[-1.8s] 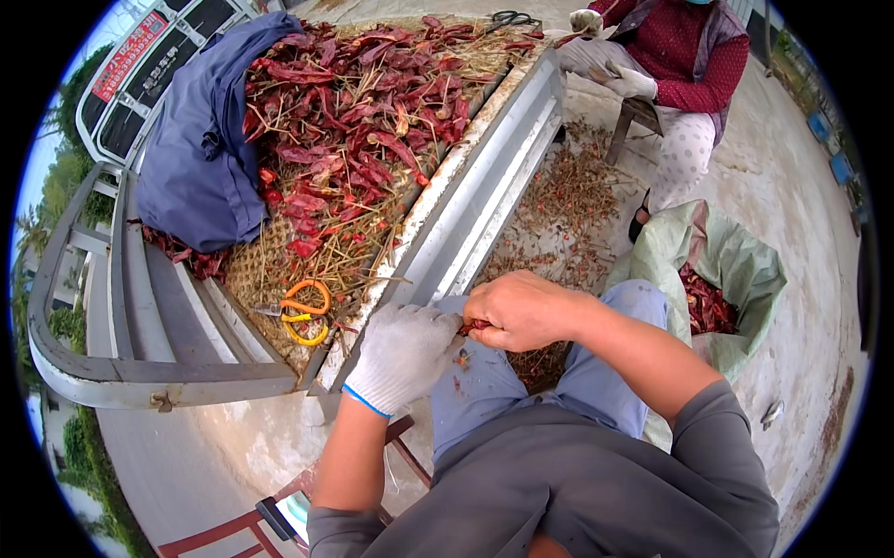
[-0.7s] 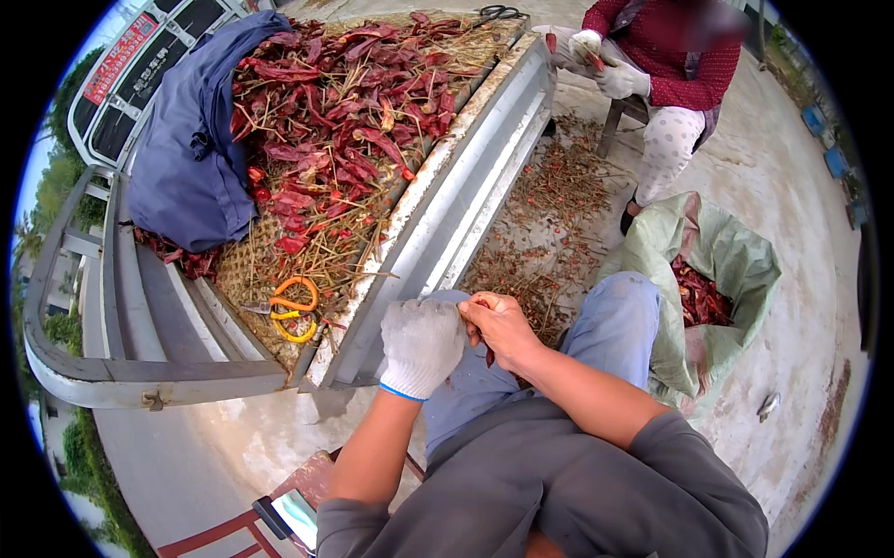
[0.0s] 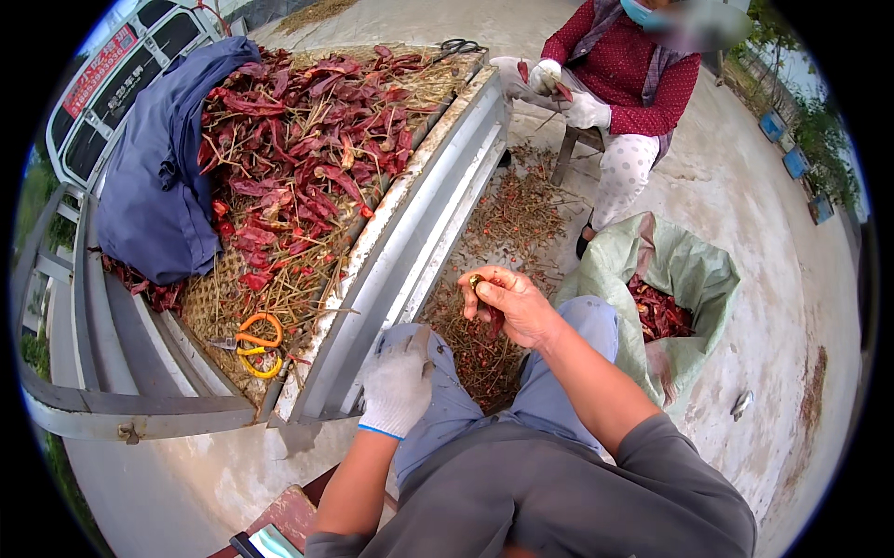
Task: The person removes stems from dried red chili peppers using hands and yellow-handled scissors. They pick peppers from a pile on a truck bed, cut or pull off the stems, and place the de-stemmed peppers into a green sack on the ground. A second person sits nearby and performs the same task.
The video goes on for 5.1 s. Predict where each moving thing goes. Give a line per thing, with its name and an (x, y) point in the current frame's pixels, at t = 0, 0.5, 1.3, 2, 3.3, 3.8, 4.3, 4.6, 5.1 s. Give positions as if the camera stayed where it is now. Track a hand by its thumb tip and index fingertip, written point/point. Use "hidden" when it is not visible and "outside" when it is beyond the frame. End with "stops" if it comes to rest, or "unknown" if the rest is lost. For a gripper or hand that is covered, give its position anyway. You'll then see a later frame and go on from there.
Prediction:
small bright red chili: (256, 280) (256, 280) (247, 276) (430, 323) (458, 344) (503, 341) (470, 341) (411, 320) hidden
broad red dried chili: hidden hidden hidden hidden hidden (259, 250) (226, 273) (348, 327) (407, 334)
left hand: (423, 360)/(421, 348) (247, 297)/(244, 279) (247, 292)/(245, 282) (410, 357)/(406, 332) (416, 361)/(408, 338) (268, 271)/(270, 248) (226, 279)/(224, 269) (315, 330)/(320, 312) (390, 334)/(392, 319)
right hand: (476, 286)/(462, 284) (651, 274)/(658, 255) (528, 278)/(522, 276) (424, 323)/(409, 323) (452, 357)/(445, 356) (495, 351)/(491, 349) (455, 354)/(453, 349) (390, 336)/(380, 313) (422, 353)/(428, 327)

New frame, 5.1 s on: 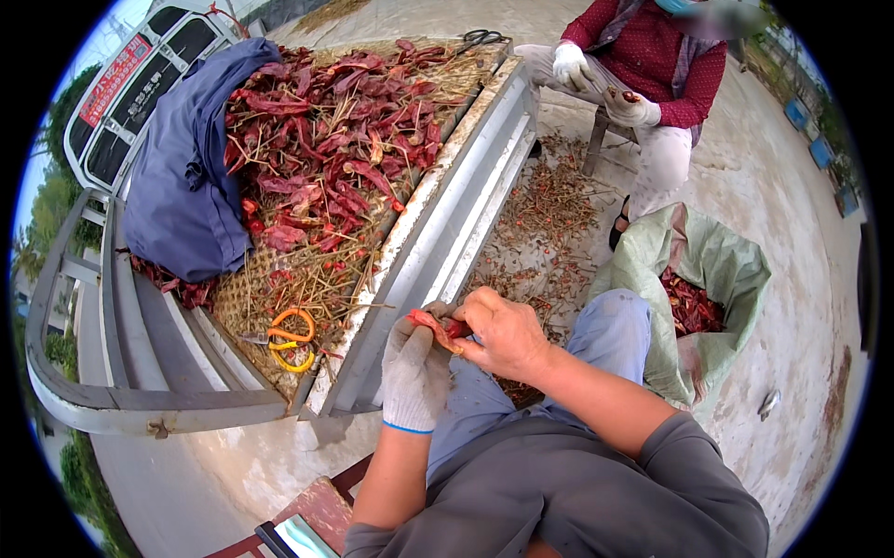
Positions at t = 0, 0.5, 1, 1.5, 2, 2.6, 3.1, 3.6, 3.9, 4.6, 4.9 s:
small bright red chili: hidden hidden hidden hidden hidden (516, 320) (538, 317) hidden hidden hidden hidden
broad red dried chili: (440, 328) (470, 337) (487, 341) (492, 349) (484, 342) (536, 332) (551, 327) hidden hidden hidden hidden
flat red dried chili: hidden hidden (283, 237) (283, 237) (283, 237) (283, 237) (283, 237) (283, 237) (291, 233) (362, 302) (458, 327)
left hand: (423, 329)/(425, 313) (461, 332)/(461, 324) (460, 348)/(462, 330) (460, 360)/(460, 348) (467, 351)/(459, 354) (466, 336)/(454, 310) (513, 359)/(509, 340) (302, 266)/(298, 256) (321, 244)/(316, 239) (344, 308)/(330, 275) (390, 306)/(383, 276)
right hand: (455, 347)/(462, 321) (468, 336)/(458, 331) (487, 357)/(485, 337) (495, 364)/(494, 346) (476, 354)/(476, 347) (537, 296)/(513, 316) (555, 293)/(541, 306) (713, 271)/(713, 266) (686, 269)/(680, 272) (460, 319)/(448, 291) (462, 345)/(448, 322)

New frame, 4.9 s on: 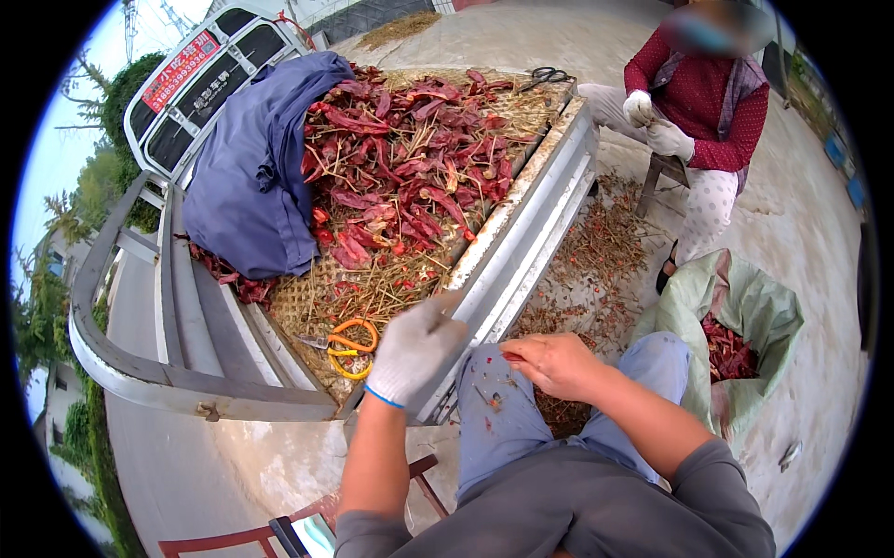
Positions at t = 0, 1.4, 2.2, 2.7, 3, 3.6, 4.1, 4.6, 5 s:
yellow-handled scissors: (345, 347) (345, 347) (345, 347) (345, 347) (345, 347) (343, 350) (351, 342) (424, 372) (464, 382)
flat red dried chili: (514, 354) (491, 334) hidden hidden hidden hidden hidden hidden hidden
pale orange dried chili: hidden (465, 331) (502, 366) (526, 374) (483, 385) (423, 403) (418, 405) (399, 402) (392, 394)
left hand: (453, 328)/(447, 300) (468, 370)/(475, 358) (483, 366)/(488, 348) (508, 375)/(511, 361) (484, 392)/(485, 372) (427, 413)/(419, 385) (422, 418)/(420, 401) (405, 412)/(405, 394) (398, 406)/(402, 391)
right hand: (515, 371)/(504, 349) (469, 339)/(454, 343) (556, 364)/(556, 355) (558, 394)/(554, 367) (493, 409)/(489, 399) (377, 360)/(375, 338) (372, 344)/(378, 327) (440, 398)/(439, 371) (473, 415)/(465, 365)

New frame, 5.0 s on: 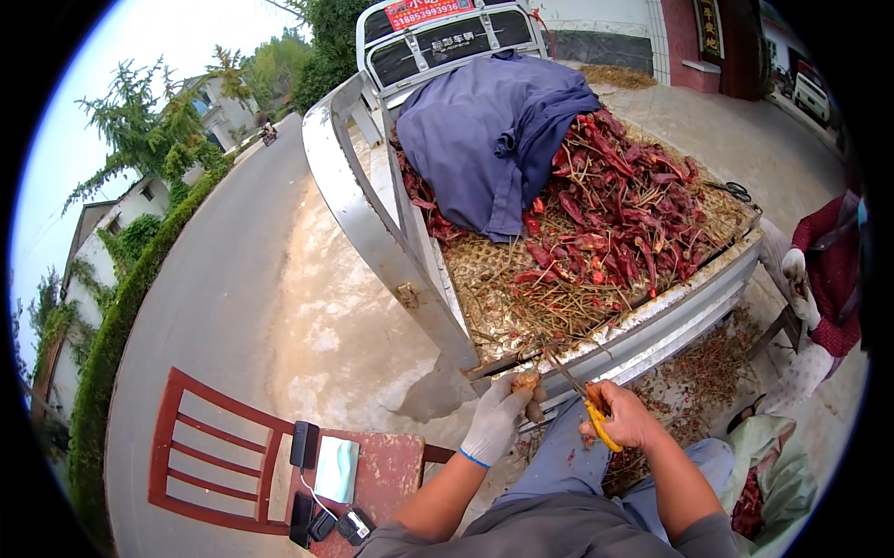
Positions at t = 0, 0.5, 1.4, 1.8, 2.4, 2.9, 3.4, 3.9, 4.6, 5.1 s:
yellow-handled scissors: (590, 403) (590, 404) (586, 413) (585, 412) (586, 415) (581, 418) (575, 420) (573, 420) (482, 296) (482, 296)
pale orange dried chili: (527, 381) (535, 379) (533, 387) (556, 389) (559, 388) (558, 387) (553, 386) (543, 387) (509, 379) (559, 374)
wide crimson dried chili: hidden hidden hidden hidden hidden hidden hidden hidden (525, 278) (589, 304)
left hand: (527, 393)/(534, 383) (540, 385)/(544, 383) (515, 393)/(523, 386) (529, 399)/(536, 397) (526, 403)/(534, 392) (527, 403)/(535, 395) (525, 401)/(531, 403) (522, 400)/(529, 398) (500, 406)/(504, 380) (549, 399)/(548, 371)
right hand: (576, 434)/(589, 392) (584, 437)/(597, 396) (576, 449)/(586, 395) (573, 450)/(590, 394) (575, 451)/(591, 396) (568, 446)/(587, 405) (561, 444)/(585, 409) (564, 438)/(586, 414) (525, 296)/(531, 278) (614, 320)/(610, 315)

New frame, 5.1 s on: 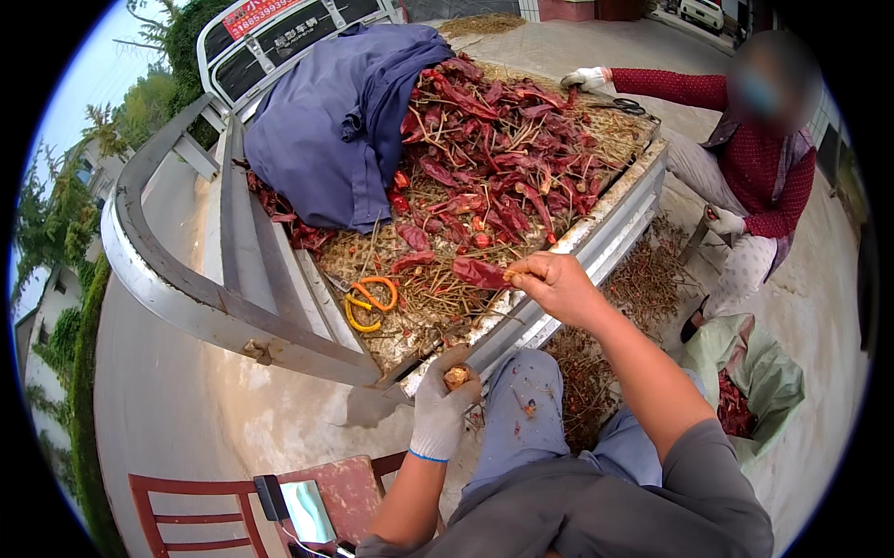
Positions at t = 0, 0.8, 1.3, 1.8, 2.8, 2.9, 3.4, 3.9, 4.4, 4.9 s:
green woven sack: (740, 384) (740, 384) (740, 384) (740, 384) (718, 429) (712, 422) (728, 415) stops
pale orange dried chili: (457, 377) (569, 376) (585, 383) (621, 389) (769, 391) (769, 391) (769, 391) hidden hidden hidden
wide crimson dried chili: (481, 273) (560, 379) (575, 390) (590, 398) hidden hidden hidden hidden hidden hidden
left hand: (470, 385)/(460, 354) (542, 377)/(537, 367) (529, 374)/(540, 374) (568, 366)/(579, 358) (546, 373)/(550, 363) (553, 376)/(557, 366) (569, 380)/(572, 374) (560, 391)/(554, 393) (396, 273)/(396, 257) (411, 263)/(405, 260)
right hand: (514, 282)/(509, 277) (553, 395)/(560, 380) (566, 399)/(567, 396) (578, 411)/(585, 400) (645, 526)/(644, 530) (652, 525)/(650, 525) (695, 438)/(693, 433) (726, 452)/(727, 447) (717, 387)/(712, 380) (666, 380)/(658, 373)

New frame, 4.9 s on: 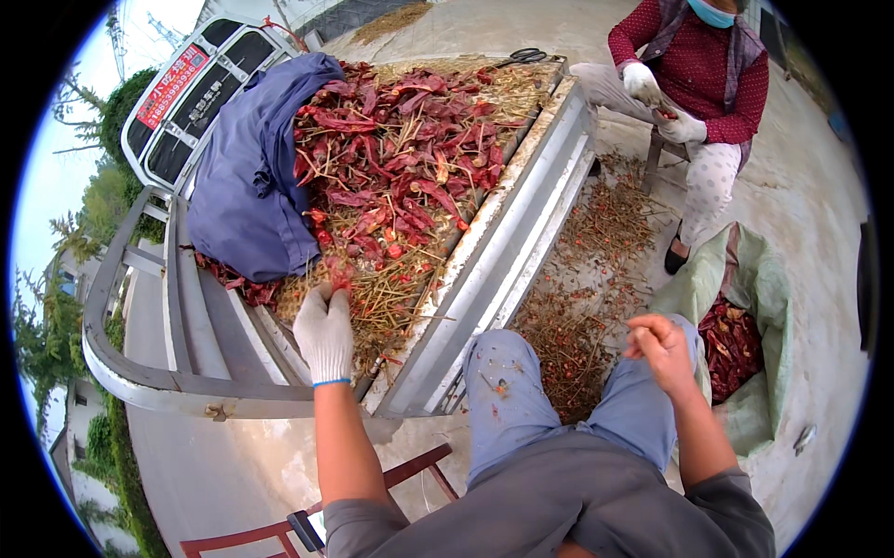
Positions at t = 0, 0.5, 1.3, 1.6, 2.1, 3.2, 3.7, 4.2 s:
long-stemmed red chili: (339, 278) (543, 337) (546, 350) (541, 359) (590, 350) (611, 350) (550, 341) hidden
glossy dark red chili: hidden hidden hidden hidden hidden hidden (499, 344) (534, 358)
left hand: (340, 294)/(337, 292) (526, 356)/(519, 343) (531, 351)/(531, 344) (526, 352)/(532, 361) (442, 325)/(440, 309) (321, 280)/(323, 271) (474, 339)/(471, 315) (518, 360)/(511, 353)
right hand: (639, 331)/(629, 325) (532, 356)/(528, 339) (535, 371)/(533, 362) (534, 375)/(547, 371) (583, 350)/(579, 358) (605, 346)/(601, 353) (533, 358)/(539, 343) (545, 375)/(547, 358)

